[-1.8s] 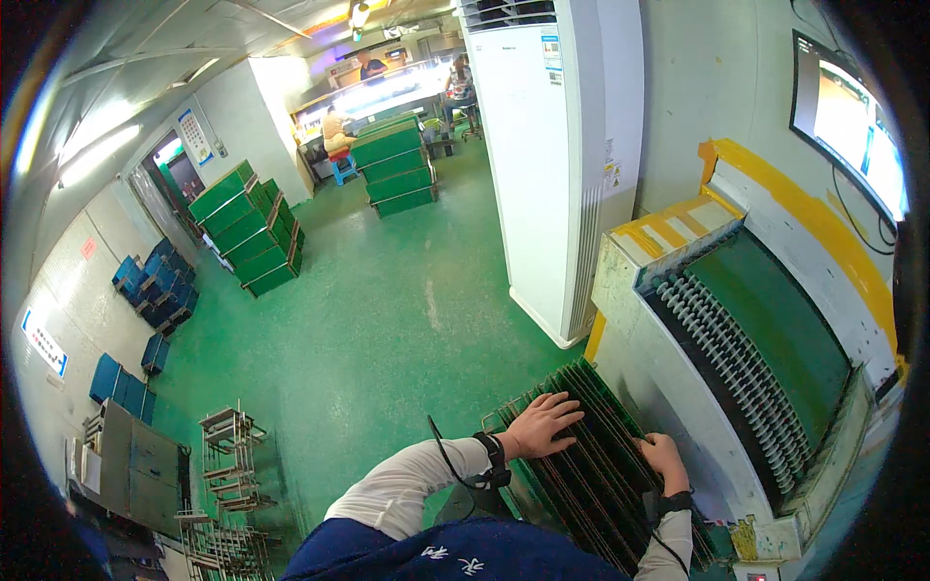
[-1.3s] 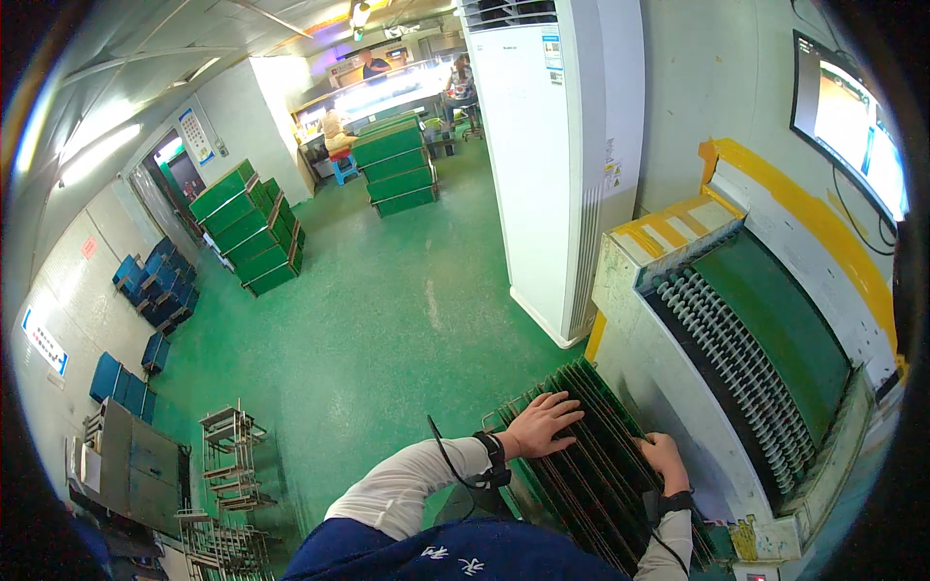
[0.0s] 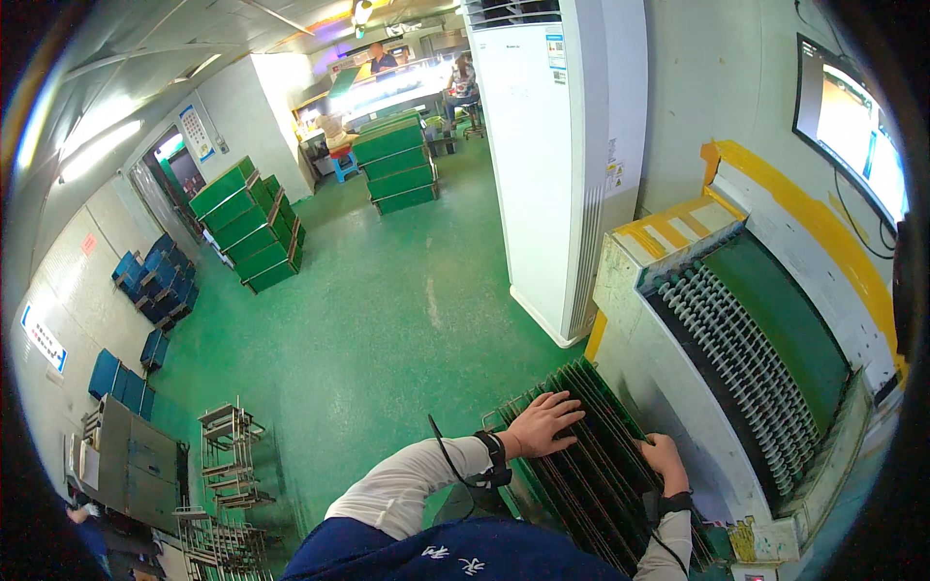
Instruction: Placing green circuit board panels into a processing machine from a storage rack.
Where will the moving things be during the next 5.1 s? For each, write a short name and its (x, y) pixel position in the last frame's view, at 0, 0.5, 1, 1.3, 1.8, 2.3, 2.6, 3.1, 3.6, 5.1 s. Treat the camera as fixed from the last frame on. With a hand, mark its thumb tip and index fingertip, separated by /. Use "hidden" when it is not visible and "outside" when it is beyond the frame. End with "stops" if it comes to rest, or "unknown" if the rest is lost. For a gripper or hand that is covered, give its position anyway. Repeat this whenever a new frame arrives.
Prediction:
green circuit board panel: (634, 433) (633, 433) (633, 433) (633, 432) (635, 429) (630, 436) (624, 445) (628, 435) (777, 363) (769, 376)
right hand: (636, 442)/(644, 440) (637, 442)/(644, 440) (637, 442)/(643, 442) (637, 441)/(644, 440) (639, 439)/(648, 437) (642, 442)/(652, 444) (637, 446)/(647, 448) (659, 438)/(675, 437) (832, 404)/(831, 398) (737, 425)/(720, 421)

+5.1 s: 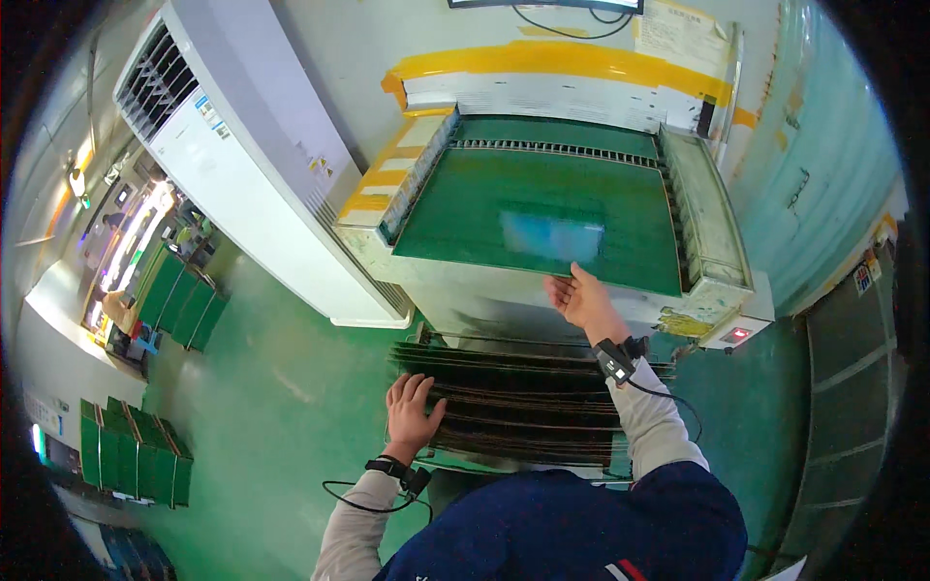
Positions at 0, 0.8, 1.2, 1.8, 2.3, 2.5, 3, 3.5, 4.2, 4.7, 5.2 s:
green circuit board panel: (541, 214) (548, 196) (506, 198) stops
right hand: (573, 263)/(555, 274) (578, 255)/(560, 269) (552, 268)/(543, 285) (502, 351)/(515, 350) (502, 343)/(519, 345) (501, 346)/(515, 346) (506, 354)/(520, 348) stops

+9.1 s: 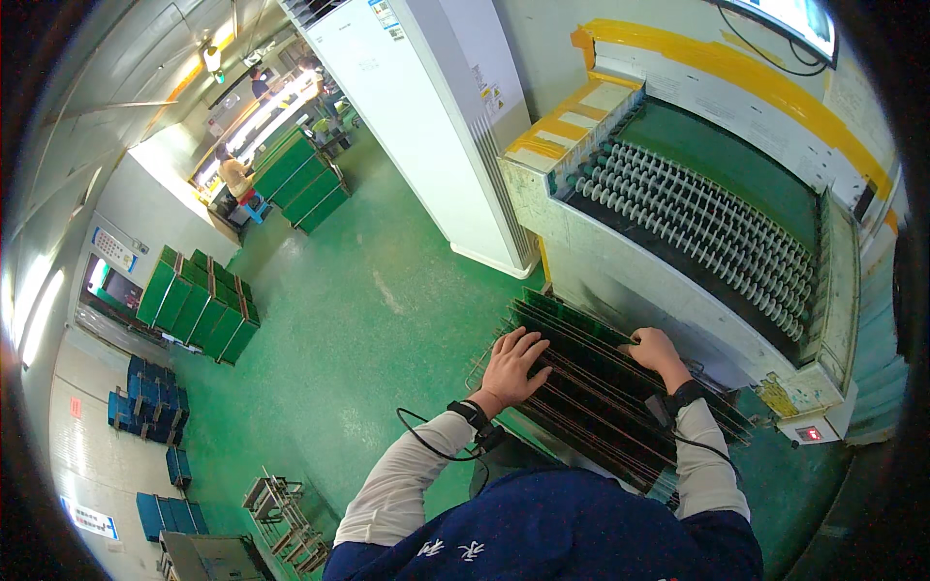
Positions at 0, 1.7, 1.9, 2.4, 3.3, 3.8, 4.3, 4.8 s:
green circuit board panel: (612, 337) (611, 337) (611, 337) (612, 337) (617, 339) (616, 342) (656, 245) (721, 188)
right hand: (619, 350)/(635, 340) (619, 350)/(634, 341) (620, 349)/(634, 340) (619, 350)/(635, 342) (625, 349)/(635, 338) (630, 355)/(638, 347) (740, 281)/(746, 267) (773, 266)/(771, 258)

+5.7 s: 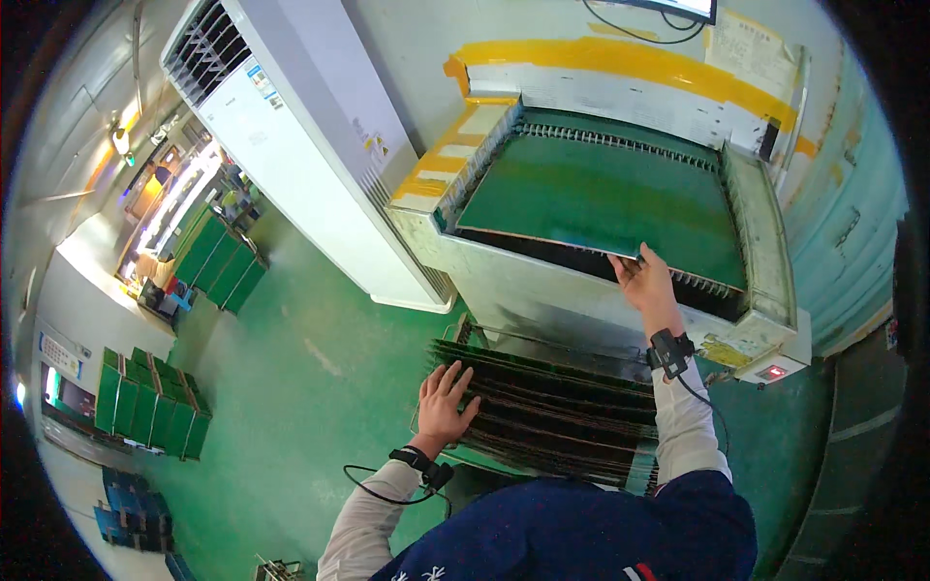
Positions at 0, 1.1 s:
right hand: (643, 242)/(627, 245) (551, 372)/(551, 362)

